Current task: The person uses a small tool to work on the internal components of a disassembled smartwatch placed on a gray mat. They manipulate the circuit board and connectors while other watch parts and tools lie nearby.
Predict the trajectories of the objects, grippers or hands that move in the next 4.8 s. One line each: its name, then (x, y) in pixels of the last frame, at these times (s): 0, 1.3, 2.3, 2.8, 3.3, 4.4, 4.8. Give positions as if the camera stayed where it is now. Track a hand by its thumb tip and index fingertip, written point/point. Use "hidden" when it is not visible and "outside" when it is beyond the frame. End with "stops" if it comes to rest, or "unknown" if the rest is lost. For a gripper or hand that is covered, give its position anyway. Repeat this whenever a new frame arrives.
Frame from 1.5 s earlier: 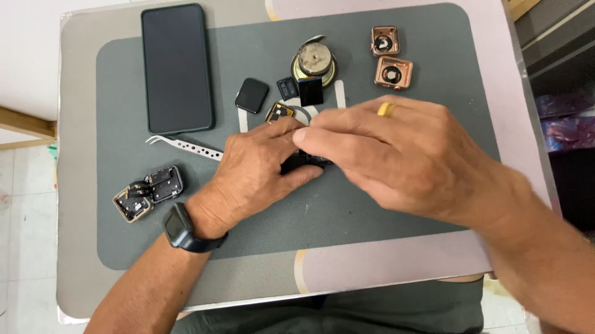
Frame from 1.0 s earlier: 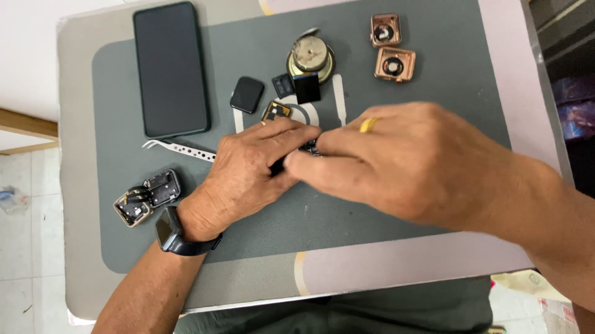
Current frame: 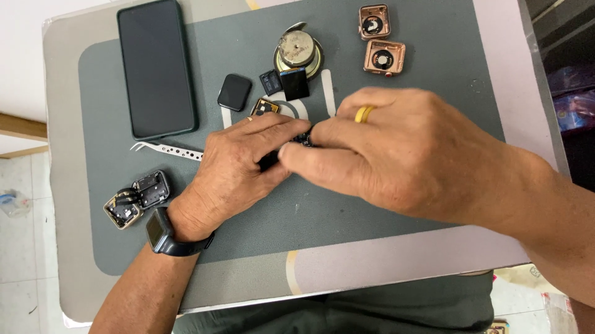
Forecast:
opened black smartwatch: (296, 143) (290, 154) (271, 161) (275, 158) (283, 157) (318, 119) (326, 123)
left hand: (299, 152)/(307, 126) (301, 157)/(301, 127) (296, 149)/(306, 126) (296, 150)/(303, 130) (299, 153)/(302, 115) (338, 150)/(303, 114) (350, 128)/(329, 85)
right hand: (325, 129)/(298, 149) (309, 136)/(289, 130) (315, 144)/(277, 149) (312, 137)/(279, 143) (297, 142)/(277, 137) (335, 107)/(298, 89) (368, 108)/(314, 95)

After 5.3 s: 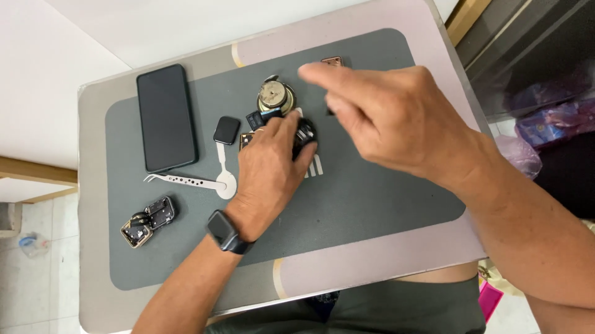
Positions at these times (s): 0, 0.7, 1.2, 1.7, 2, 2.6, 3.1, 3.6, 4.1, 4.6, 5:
opened black smartwatch: (304, 135) (288, 162) (279, 165) (285, 160) (285, 163) (275, 165) (273, 164) (274, 164) (274, 164) (274, 166) (280, 161)
small black screwdriver: (331, 111) (318, 116) hidden hidden hidden hidden hidden hidden hidden hidden (294, 147)
left hand: (311, 146)/(297, 112) (290, 180)/(283, 145) (287, 176)/(279, 144) (286, 177)/(283, 142) (285, 177)/(284, 146) (287, 174)/(275, 139) stops
right hand: (338, 89)/(307, 73) (318, 109)/(304, 95) (292, 143)/(272, 139) (303, 124)/(287, 121) (302, 133)/(287, 129) (289, 151)/(271, 147) (284, 157)/(269, 151) (283, 154)/(268, 148) (286, 152)/(267, 147) (289, 150)/(265, 148) (289, 147)/(269, 129)

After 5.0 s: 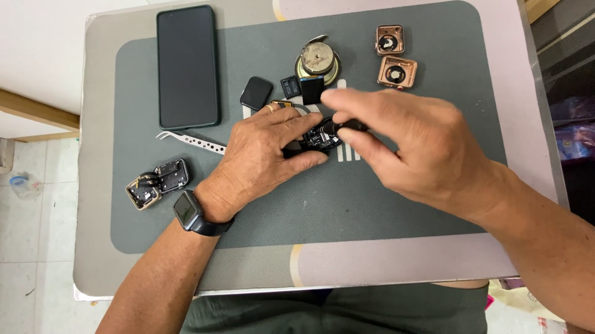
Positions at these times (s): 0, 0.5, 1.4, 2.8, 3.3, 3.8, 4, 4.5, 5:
opened black smartwatch: (319, 138) (294, 147) (308, 146) (305, 142) (316, 154) (326, 141) (327, 137) (323, 135) (320, 135)
small black screwdriver: (354, 125) hidden hidden hidden hidden (313, 187) (319, 179) hidden hidden
left hand: (326, 157)/(319, 114) (323, 154)/(318, 114) (323, 152)/(316, 124) (322, 150)/(322, 113) (312, 154)/(320, 133) (317, 163)/(327, 123) (318, 158)/(328, 123) (318, 153)/(325, 119) (321, 155)/(323, 119)
right hand: (345, 125)/(331, 99) (295, 146)/(316, 138) (334, 127)/(306, 124) (321, 148)/(289, 151) (309, 165)/(278, 153) (293, 183)/(268, 176) (302, 182)/(272, 175) (322, 143)/(292, 147) (320, 161)/(289, 158)

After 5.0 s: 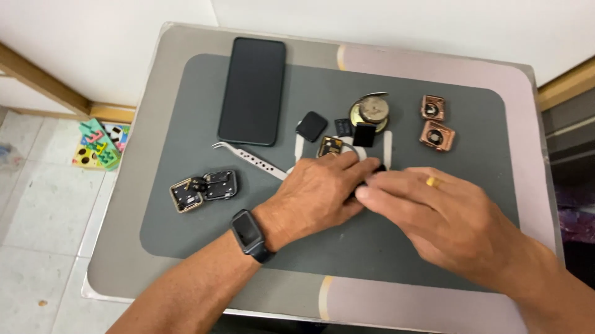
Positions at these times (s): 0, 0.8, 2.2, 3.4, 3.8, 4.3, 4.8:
opened black smartwatch: (370, 176) (369, 178) (356, 182) (355, 185) (351, 186) (367, 187) (346, 187)
left hand: (368, 194)/(375, 162) (362, 193)/(370, 159) (366, 194)/(361, 175) (362, 193)/(357, 177) (362, 194)/(373, 164) (362, 199)/(368, 169) (358, 185)/(374, 163)
right hand: (390, 201)/(368, 193) (390, 179)/(389, 161) (391, 179)/(392, 165) (385, 182)/(382, 171) (398, 185)/(378, 177) (416, 182)/(385, 171) (396, 188)/(376, 180)

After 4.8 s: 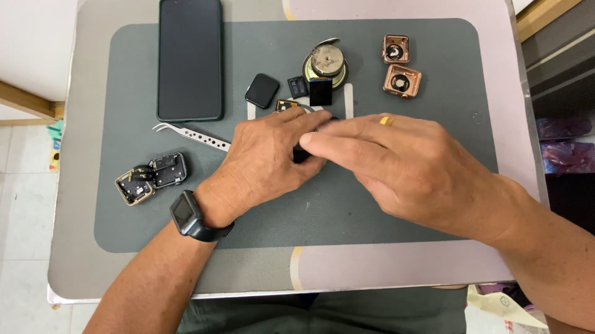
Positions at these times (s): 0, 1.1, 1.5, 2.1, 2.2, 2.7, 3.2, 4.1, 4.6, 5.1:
opened black smartwatch: (303, 152) (316, 148) (303, 149) (307, 148) (315, 144) (301, 150) (313, 148) (315, 147) (311, 149) (305, 150)
left hand: (316, 148)/(330, 120) (318, 160)/(315, 139) (324, 155)/(331, 118) (319, 158)/(329, 119) (320, 159)/(328, 122) (318, 153)/(325, 127) (319, 159)/(317, 136) (320, 158)/(322, 129) (319, 159)/(328, 118) (319, 159)/(330, 119)
right hand: (343, 145)/(315, 139) (342, 137)/(316, 127) (330, 149)/(312, 143) (330, 146)/(316, 137) (329, 142)/(325, 124) (337, 145)/(310, 143) (331, 140)/(317, 130) (319, 154)/(315, 128) (321, 142)/(314, 138) (338, 147)/(311, 144)

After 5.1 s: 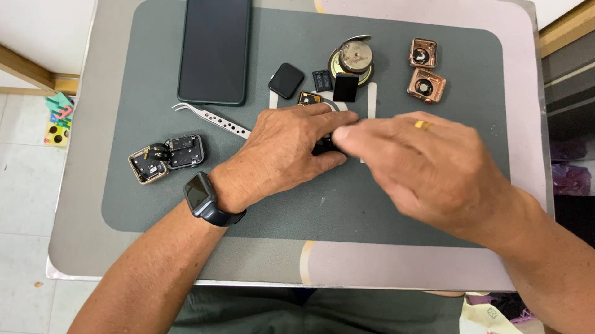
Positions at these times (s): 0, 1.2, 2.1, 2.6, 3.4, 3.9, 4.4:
opened black smartwatch: (326, 144) (340, 144) (336, 143) (334, 152) stops
left hand: (339, 154)/(355, 114) (342, 159)/(366, 101) (358, 156)/(343, 130) (351, 166)/(360, 125) (345, 166)/(363, 129) (341, 164)/(362, 133) (344, 160)/(366, 130)
right hand: (369, 142)/(347, 135) (368, 142)/(359, 128) (376, 145)/(353, 136) (378, 153)/(351, 143) (367, 148)/(364, 136) (374, 145)/(363, 137) (378, 159)/(348, 158)

